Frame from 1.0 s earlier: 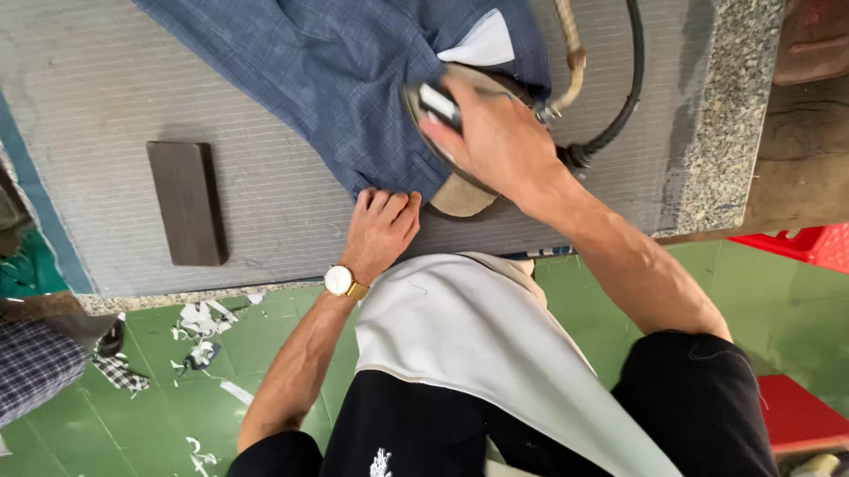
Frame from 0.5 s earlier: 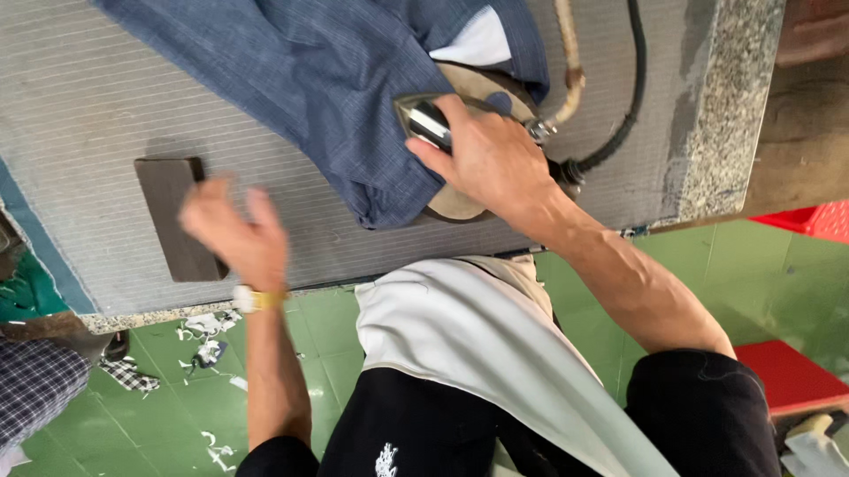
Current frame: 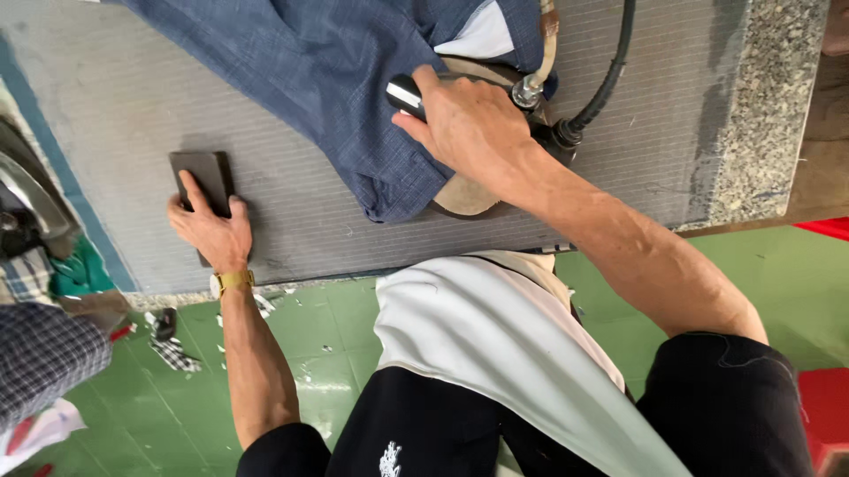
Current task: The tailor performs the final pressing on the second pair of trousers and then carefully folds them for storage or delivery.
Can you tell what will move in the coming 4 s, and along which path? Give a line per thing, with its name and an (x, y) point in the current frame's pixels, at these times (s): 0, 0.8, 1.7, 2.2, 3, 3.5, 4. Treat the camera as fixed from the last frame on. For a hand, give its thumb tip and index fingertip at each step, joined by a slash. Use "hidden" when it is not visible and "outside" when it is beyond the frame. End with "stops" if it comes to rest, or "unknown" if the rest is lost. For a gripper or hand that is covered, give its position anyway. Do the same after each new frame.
steam iron with black handle: (478, 117) (626, 193) (667, 96) (661, 107) stops
dark wooden clapper block: (208, 207) (457, 138) (221, 198) (212, 204) stops
blue trousers: (352, 77) (352, 77) (352, 77) (360, 94) (342, 94) (351, 94) (352, 98)
beige tailor's pressing pad: (475, 151) (475, 151) (475, 151) (472, 147) (437, 164) (436, 155) (436, 155)
left hand: (232, 198)/(180, 175) (483, 155)/(491, 115) (256, 186)/(241, 167) (380, 215)/(367, 200) (358, 233)/(354, 202) (391, 221)/(386, 192) (375, 120)/(361, 72)
right hand: (394, 120)/(434, 95) (617, 152)/(637, 138) (679, 27)/(702, 19) (513, 153)/(515, 147) (486, 153)/(482, 145) (463, 163)/(466, 142) (410, 205)/(408, 166)

